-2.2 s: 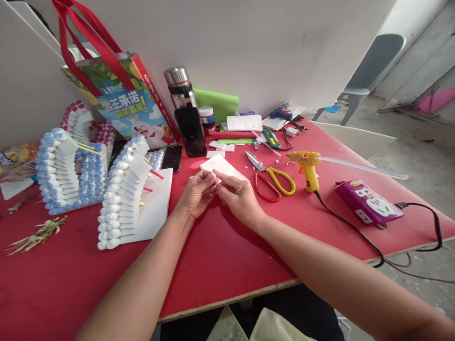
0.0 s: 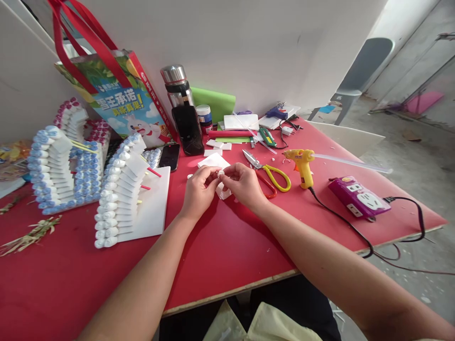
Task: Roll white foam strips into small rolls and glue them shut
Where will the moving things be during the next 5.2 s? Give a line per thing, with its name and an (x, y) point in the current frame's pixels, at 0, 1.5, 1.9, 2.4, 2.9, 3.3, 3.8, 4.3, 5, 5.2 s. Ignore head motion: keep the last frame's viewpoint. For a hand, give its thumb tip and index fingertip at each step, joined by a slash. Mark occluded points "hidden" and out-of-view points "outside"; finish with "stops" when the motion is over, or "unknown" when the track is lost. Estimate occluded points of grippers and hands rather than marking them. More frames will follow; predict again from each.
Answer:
left hand: (222, 178)/(224, 172) (227, 180)/(221, 175) (226, 179)/(221, 174) (227, 181)/(224, 165) (217, 171)/(212, 176) (212, 166)/(212, 179) (205, 163)/(214, 176) (225, 176)/(225, 167) (216, 171)/(211, 166) (218, 173)/(214, 170)
right hand: (221, 175)/(224, 176) (220, 174)/(223, 176) (220, 175)/(224, 177) (222, 178)/(223, 177) (228, 169)/(229, 170) (226, 170)/(229, 170) (228, 168)/(229, 169) (221, 172)/(226, 173) (226, 168)/(231, 173) (227, 165)/(228, 173)

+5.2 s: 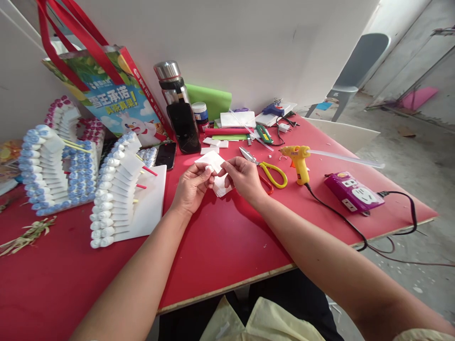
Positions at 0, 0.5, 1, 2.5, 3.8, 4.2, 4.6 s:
left hand: (213, 171)/(210, 168) (223, 178)/(217, 170) (221, 175)/(219, 168) (221, 176)/(221, 167) (213, 171)/(203, 167) (208, 166)/(203, 172) (206, 164)/(213, 168)
right hand: (223, 162)/(224, 171) (220, 171)/(223, 171) (220, 171)/(223, 173) (224, 174)/(224, 174) (227, 167)/(228, 168) stops

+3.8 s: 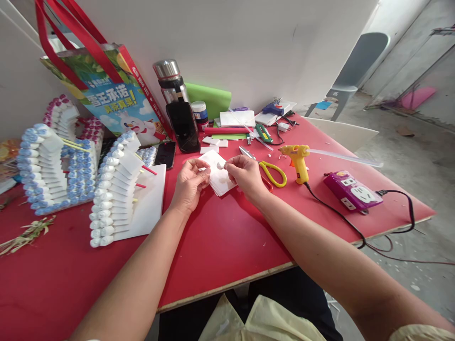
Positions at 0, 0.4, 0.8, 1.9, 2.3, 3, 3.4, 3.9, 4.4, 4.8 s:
scissors with red and yellow handles: (264, 170) (264, 170) (264, 170) (264, 170) (264, 170) (255, 168) (256, 169) (246, 186) (240, 189) (241, 188)
small white foam roll: (221, 166) (221, 166) (220, 165) (221, 164) (218, 167) (210, 167) (214, 167) (217, 169) stops
left hand: (212, 170)/(202, 167) (207, 165)/(203, 171) (206, 163)/(212, 167) (207, 169)/(204, 170) (219, 172)/(217, 163) (209, 167)/(209, 164) (213, 171)/(211, 165) (216, 171)/(213, 165) (219, 174)/(216, 170) (220, 173)/(218, 169)
right hand: (227, 167)/(228, 167) (226, 167)/(228, 167) (228, 166)/(229, 166) (227, 165)/(229, 166) (223, 169)/(224, 170) (264, 178)/(263, 171) (261, 180)/(263, 171) (239, 202)/(247, 179) (235, 204)/(241, 181) (237, 199)/(242, 181)

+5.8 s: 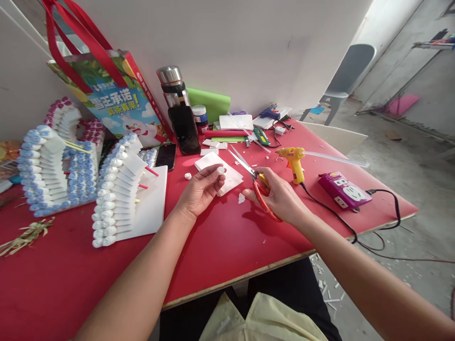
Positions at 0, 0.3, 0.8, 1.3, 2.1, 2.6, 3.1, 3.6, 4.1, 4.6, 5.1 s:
scissors with red and yellow handles: (257, 183) (248, 190) (247, 190) (248, 192) (261, 183) (252, 185) (257, 169) (266, 172) stops
left hand: (219, 173)/(220, 166) (220, 173)/(219, 170) (223, 175)/(222, 171) (223, 176)/(223, 172) (222, 175)/(225, 169) (228, 178)/(225, 172) (233, 182)/(230, 176) (228, 178)/(229, 172) (231, 180)/(234, 171) (229, 179)/(229, 168) (232, 181)/(235, 172)
right hand: (248, 192)/(254, 177) (241, 202)/(246, 183) (242, 201)/(246, 184) (243, 199)/(247, 184) (256, 189)/(260, 182) (242, 197)/(256, 186) (258, 176)/(262, 170) (221, 172)/(231, 181) (226, 173)/(228, 180) (228, 169)/(229, 177) (221, 177)/(223, 181)

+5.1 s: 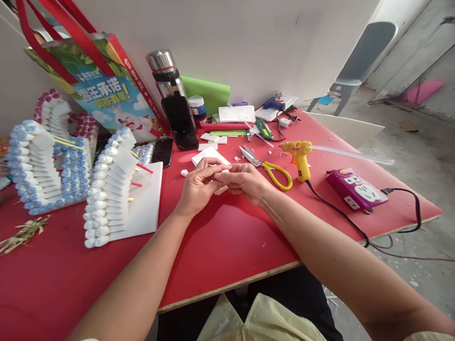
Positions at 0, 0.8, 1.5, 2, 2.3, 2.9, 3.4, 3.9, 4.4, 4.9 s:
scissors with red and yellow handles: (267, 170) (267, 170) (267, 170) (255, 163) (261, 171) (260, 168) (250, 191) (251, 191) (252, 191) (263, 179)
small white foam roll: (215, 176) (215, 167) (216, 169) (219, 171) (222, 173) (219, 170) stops
left hand: (229, 179)/(233, 169) (218, 172)/(218, 162) (215, 167)/(219, 172) (218, 171)/(220, 168) stops
right hand: (216, 176)/(220, 180) (223, 171)/(223, 174) (221, 168)/(219, 166) (253, 167)/(252, 169) (274, 182)/(273, 175) (265, 178)/(264, 166) (245, 201)/(250, 185) (246, 196)/(250, 183) (247, 196)/(250, 183) (261, 180)/(267, 173)

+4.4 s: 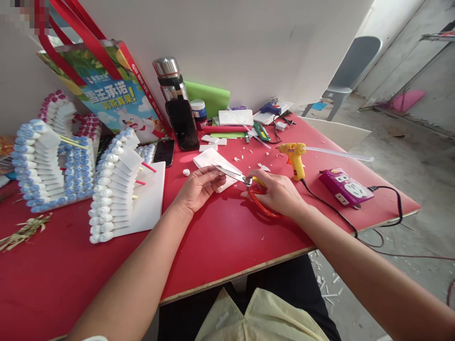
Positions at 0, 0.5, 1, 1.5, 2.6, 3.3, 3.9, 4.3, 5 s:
scissors with red and yellow handles: (252, 187) (261, 176) (262, 178) stops
small white foam roll: (221, 170) (219, 170) (192, 173) hidden hidden hidden hidden hidden hidden
thin white foam sheet: (215, 161) (215, 161) (215, 161) (215, 161) (216, 168) (224, 174) (232, 179) stops
left hand: (220, 172)/(220, 169) (220, 172)/(220, 166) (194, 175)/(192, 173) (197, 176)/(197, 173) (211, 168)/(213, 161) (199, 154)/(214, 161) (216, 170)/(211, 156) (216, 168)/(217, 168) (206, 167)/(210, 164)
right hand: (247, 192)/(250, 181) (259, 178)/(265, 173) (237, 166)/(242, 164) (227, 181)/(226, 181) (225, 185)/(225, 184) unknown

